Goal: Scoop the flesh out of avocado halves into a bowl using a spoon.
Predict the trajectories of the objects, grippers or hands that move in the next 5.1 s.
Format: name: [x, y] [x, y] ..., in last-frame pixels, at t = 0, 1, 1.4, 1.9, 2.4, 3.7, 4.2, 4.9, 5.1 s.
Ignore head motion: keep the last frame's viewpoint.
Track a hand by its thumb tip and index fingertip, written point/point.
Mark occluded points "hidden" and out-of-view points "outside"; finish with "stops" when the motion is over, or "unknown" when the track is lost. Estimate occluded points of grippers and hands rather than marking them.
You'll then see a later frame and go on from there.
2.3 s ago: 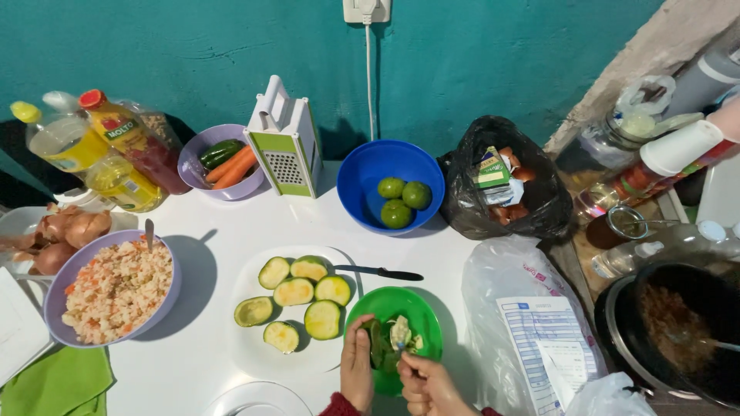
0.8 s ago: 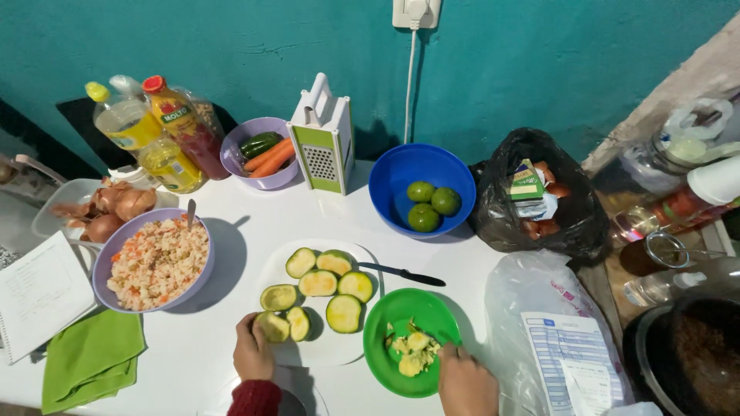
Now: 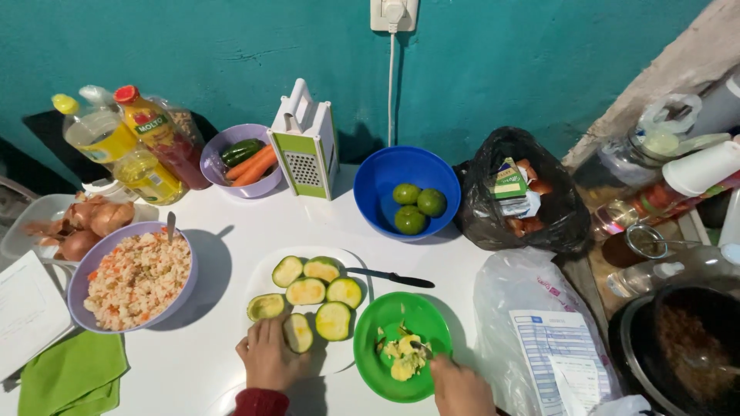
small avocado half: [297, 333] [406, 365] [410, 369] [411, 369] [408, 366] [401, 361] [398, 359] [373, 350] [381, 352]
left hand: [309, 354]/[286, 312] [407, 387]/[411, 335] [415, 401]/[422, 346] [412, 393]/[415, 339] [416, 383]/[409, 338] [396, 327]/[414, 338] [379, 328]/[400, 332] [348, 327]/[368, 323] [356, 328]/[380, 323]
right hand: [435, 367]/[438, 362] [431, 366]/[430, 349] [433, 373]/[431, 357] [428, 367]/[431, 371] [425, 378]/[426, 370] [431, 368]/[428, 358] [409, 369]/[414, 387] [427, 366]/[427, 354] [413, 363]/[412, 351]

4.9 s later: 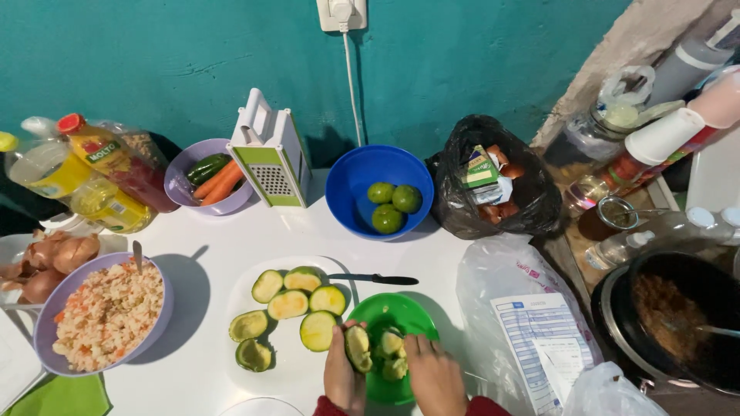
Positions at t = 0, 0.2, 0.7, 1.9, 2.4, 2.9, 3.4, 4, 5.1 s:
metal spoon: hidden hidden [462, 380] [398, 341] [404, 343] [400, 335] [393, 357] [406, 336] [417, 346]
small avocado half: [358, 348] [366, 349] [370, 347] [361, 344] [293, 352] [287, 353] [281, 353] stops
large round avocado half: [319, 330] [319, 330] [319, 330] [319, 330] [319, 330] [320, 329] [330, 336] [387, 351] [399, 358]
left hand: [331, 328]/[351, 321] [339, 328]/[364, 320] [349, 320]/[374, 317] [341, 324]/[364, 318] [274, 336]/[287, 326] [315, 354]/[301, 308] [340, 357]/[313, 316] [414, 378]/[383, 320] [416, 386]/[404, 328]
right hand: [414, 356]/[413, 344] [399, 356]/[397, 344] [399, 372]/[390, 351] [401, 354]/[405, 364] [425, 365]/[422, 344] [417, 362]/[417, 344] [404, 365]/[406, 352] [412, 345]/[414, 336] [421, 353]/[427, 352]

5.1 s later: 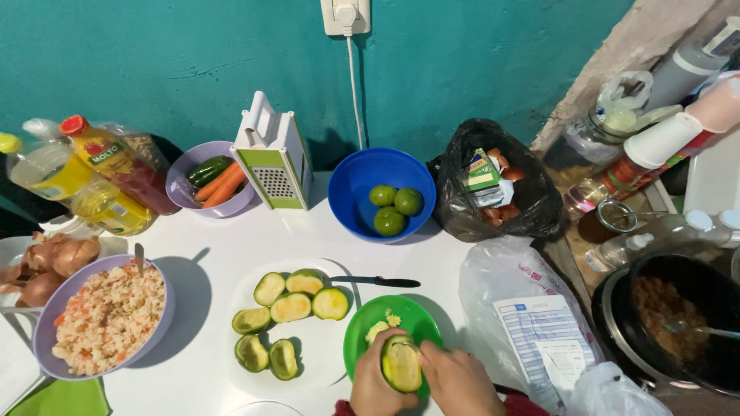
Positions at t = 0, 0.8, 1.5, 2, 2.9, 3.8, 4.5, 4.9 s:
metal spoon: [419, 351] [416, 353] [419, 345] [409, 348] hidden hidden [390, 372] [392, 361]
large round avocado half: [401, 364] [396, 360] [400, 350] [396, 365] [387, 360] [384, 357] [375, 352] [368, 354]
left hand: [417, 391]/[405, 333] [413, 385]/[400, 331] [411, 373]/[379, 321] [385, 330]/[403, 334] [365, 338]/[378, 327] [373, 334]/[387, 324] [373, 345]/[374, 328] [367, 343]/[366, 330]
right hand: [422, 359]/[429, 358] [434, 372]/[429, 361] [425, 363]/[425, 358] [422, 368]/[422, 364] [408, 368]/[410, 366] [415, 369]/[408, 347] [391, 376]/[395, 394] [395, 373]/[401, 383]

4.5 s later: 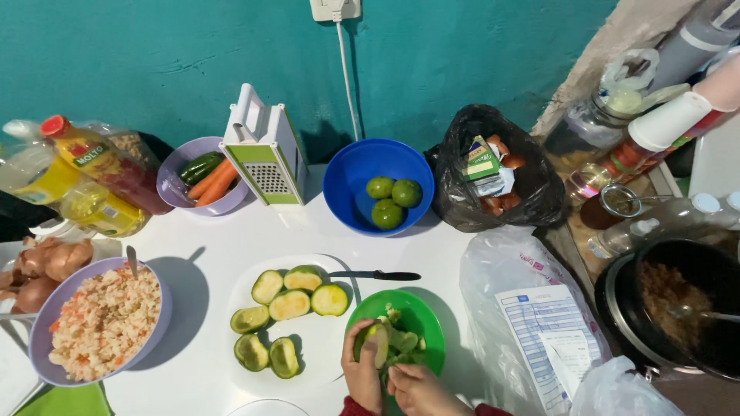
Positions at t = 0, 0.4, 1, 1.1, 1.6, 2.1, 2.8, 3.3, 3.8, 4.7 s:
metal spoon: [390, 364] [391, 353] [381, 342] [377, 358] [382, 359] [388, 360] [392, 339] [391, 358] [389, 358] [385, 358]
left hand: [371, 338]/[372, 321] [365, 337]/[364, 323] [354, 336]/[364, 319] [355, 337]/[366, 319] [370, 335]/[377, 321] [367, 337]/[370, 322] [364, 331]/[376, 317] [379, 336]/[384, 321] [384, 348]/[386, 334] [371, 333]/[376, 319]
right hand: [390, 368]/[395, 386] [394, 365]/[400, 375] [401, 368]/[399, 356] [400, 378]/[395, 362] [408, 368]/[404, 349] [392, 366]/[396, 375] [414, 367]/[406, 345] [395, 365]/[399, 371] [392, 371]/[396, 388] [398, 373]/[400, 366]

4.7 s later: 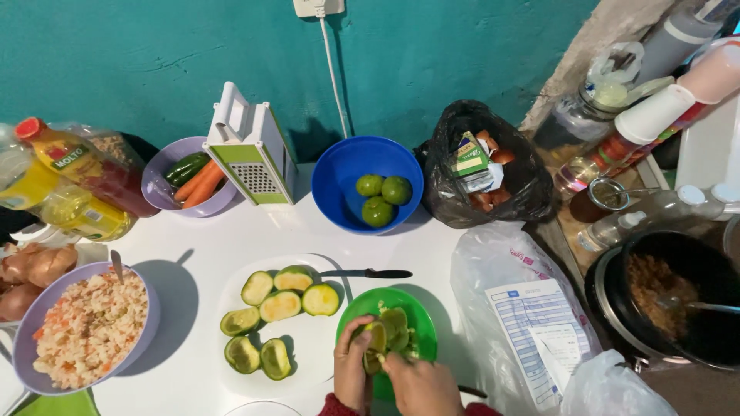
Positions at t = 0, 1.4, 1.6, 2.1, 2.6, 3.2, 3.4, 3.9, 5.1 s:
metal spoon: [380, 357] [405, 331] [399, 331] [406, 339] [399, 351] [404, 332] [402, 330] [405, 334] [402, 352]
large round avocado half: [372, 347] [307, 345] [297, 349] [306, 340] stops
oval avocado half: [280, 305] [280, 305] [280, 305] [281, 302] [277, 308] [387, 352] [396, 356] [396, 360] [389, 366]
left hand: [365, 333]/[371, 318] [294, 344]/[296, 322] [311, 350]/[291, 326] [293, 319]/[278, 285] [285, 319]/[272, 296] [358, 328]/[376, 313] [367, 333]/[392, 320] [371, 331]/[399, 324] [378, 334]/[395, 329]
right hand: [394, 372]/[396, 365] [421, 351]/[421, 341] [419, 354]/[415, 339] [420, 356]/[416, 335] [410, 358]/[410, 345] [415, 347]/[419, 338] [419, 347]/[422, 338] [419, 351]/[422, 344] [417, 372]/[413, 351]

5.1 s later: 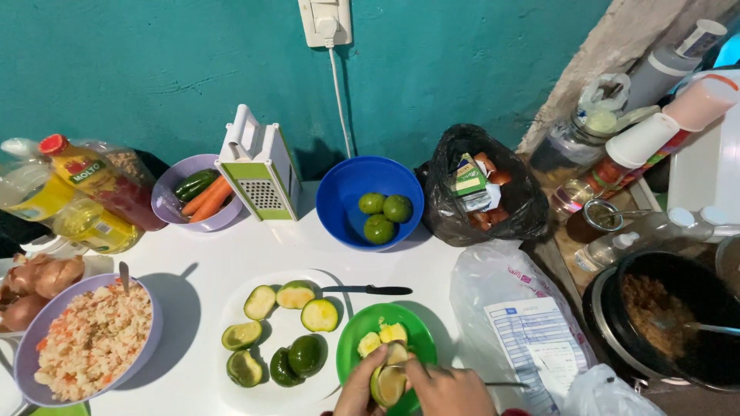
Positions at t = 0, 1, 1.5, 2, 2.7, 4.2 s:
metal spoon: [402, 365] [397, 389] [395, 386] [390, 354] [397, 373] hidden
oval avocado half: [388, 379] [372, 363] [373, 362] [370, 373] [384, 392] [386, 365]
left hand: [379, 346]/[396, 343] [371, 353]/[371, 335] [373, 355]/[372, 337] [351, 348]/[367, 336] [382, 353]/[402, 361] [370, 348]/[383, 333]
right hand: [417, 386]/[413, 365] [395, 387]/[396, 401] [400, 385]/[402, 395] [400, 368]/[406, 356] [416, 389]/[407, 367] [397, 379]/[398, 390]

